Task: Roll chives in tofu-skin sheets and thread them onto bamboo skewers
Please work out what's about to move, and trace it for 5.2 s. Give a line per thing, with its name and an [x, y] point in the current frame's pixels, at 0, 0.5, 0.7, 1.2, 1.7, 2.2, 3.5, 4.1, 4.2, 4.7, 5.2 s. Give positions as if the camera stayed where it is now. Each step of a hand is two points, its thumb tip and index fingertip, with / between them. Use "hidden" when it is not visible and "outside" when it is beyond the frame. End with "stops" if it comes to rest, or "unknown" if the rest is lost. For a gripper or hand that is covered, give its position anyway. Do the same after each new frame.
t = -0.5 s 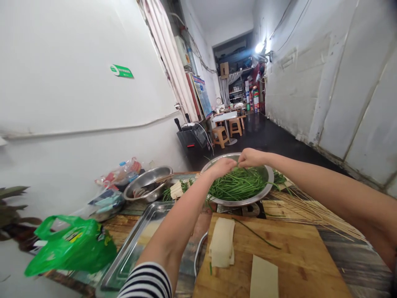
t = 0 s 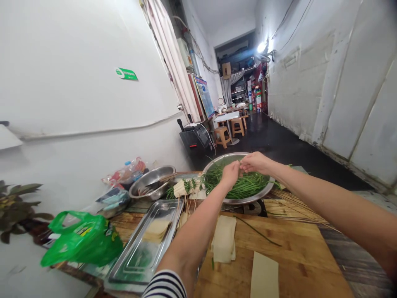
small bunch of green chives: [240, 168] [239, 173] [239, 171] [241, 168] [240, 168] [243, 169] [267, 279] [267, 285] [265, 286] [262, 279] [265, 276]
right hand: [236, 162]/[241, 164] [237, 165]/[243, 166] [239, 166]/[243, 168] [246, 160]/[251, 159] [249, 154]/[248, 156] [247, 181]/[244, 184] [274, 285]/[271, 292] [273, 287]/[262, 282] [270, 295]/[262, 286] outside/[266, 287] [268, 281]/[266, 289]

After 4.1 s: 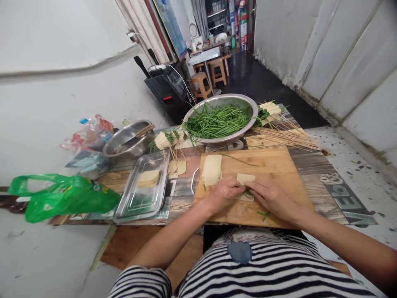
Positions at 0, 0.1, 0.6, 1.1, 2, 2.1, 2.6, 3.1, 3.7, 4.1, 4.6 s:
left hand: [244, 190]/[246, 192] [244, 191]/[245, 193] [247, 202]/[241, 196] [241, 190]/[246, 188] [244, 193]/[242, 192] [244, 193]/[242, 191] [242, 189]/[240, 193] [242, 187]/[243, 189] [242, 186]/[239, 191] [241, 185]/[241, 186] [239, 181]/[242, 180]
right hand: [251, 191]/[244, 191] [249, 195]/[244, 193] [252, 198]/[246, 193] [248, 189]/[246, 194] [246, 192]/[249, 194] [247, 192]/[248, 195] [245, 189]/[249, 194] [245, 185]/[245, 190] [244, 189]/[245, 190] [244, 183]/[246, 188] [242, 179]/[244, 184]

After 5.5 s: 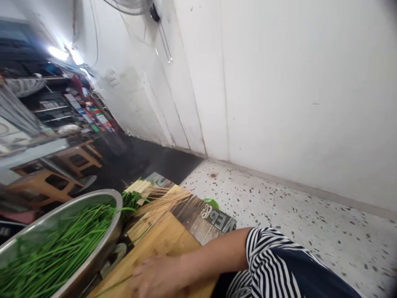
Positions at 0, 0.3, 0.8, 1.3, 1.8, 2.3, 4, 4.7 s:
pale tofu-skin sheet: [146, 287] [147, 285] [147, 284] [147, 282] [146, 281] [147, 280] hidden [149, 239]
small bunch of green chives: hidden [156, 274] [155, 274] [152, 270] [151, 271] [152, 270] hidden [143, 258]
bamboo skewer: hidden hidden hidden hidden [187, 272] [188, 268] hidden [174, 228]

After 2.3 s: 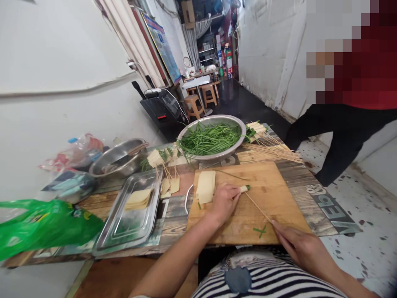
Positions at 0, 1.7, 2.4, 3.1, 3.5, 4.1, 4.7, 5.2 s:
pale tofu-skin sheet: [242, 189] hidden [256, 169] stops
small bunch of green chives: [248, 187] hidden [249, 176] stops
bamboo skewer: [260, 209] hidden [278, 178] stops
pale tofu-skin sheet: hidden [210, 181] [211, 181] [223, 158] [235, 198] stops

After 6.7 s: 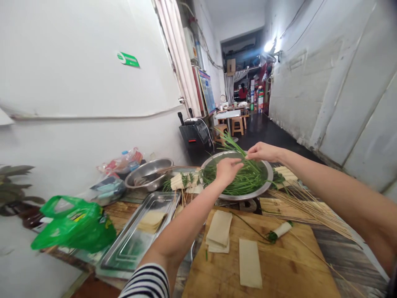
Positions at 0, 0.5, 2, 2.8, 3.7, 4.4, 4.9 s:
small bunch of green chives: [237, 149] [241, 149] hidden [243, 169] [245, 172] stops
left hand: [243, 165]/[241, 162] [236, 171]/[238, 171] outside [238, 169]/[241, 177] [245, 172]/[247, 180] [240, 176]/[243, 176] [240, 175]/[243, 180]

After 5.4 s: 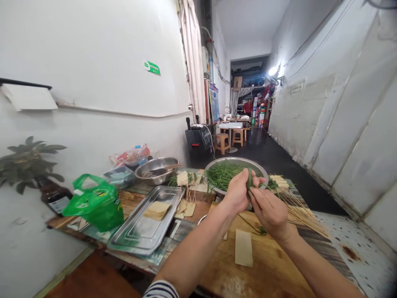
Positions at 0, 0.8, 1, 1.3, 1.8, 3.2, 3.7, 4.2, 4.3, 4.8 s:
pale tofu-skin sheet: [244, 248] [244, 248] [244, 248] [244, 248] [242, 243] [241, 240] stops
small bunch of green chives: [250, 180] [232, 249] [238, 250] [242, 244] [242, 253] [241, 249] [242, 251] hidden hidden hidden
left hand: [248, 164]/[253, 175] [248, 251]/[244, 257] [249, 251]/[245, 257] [243, 246]/[246, 242] [239, 256]/[241, 262] [243, 251]/[246, 251] [240, 251]/[244, 255] [239, 248]/[244, 248] [240, 249]/[243, 248] [243, 251]/[239, 257]
right hand: [251, 199]/[246, 190] [243, 247]/[237, 253] [246, 247]/[244, 257] [248, 245]/[245, 251] [252, 262]/[248, 267] unknown

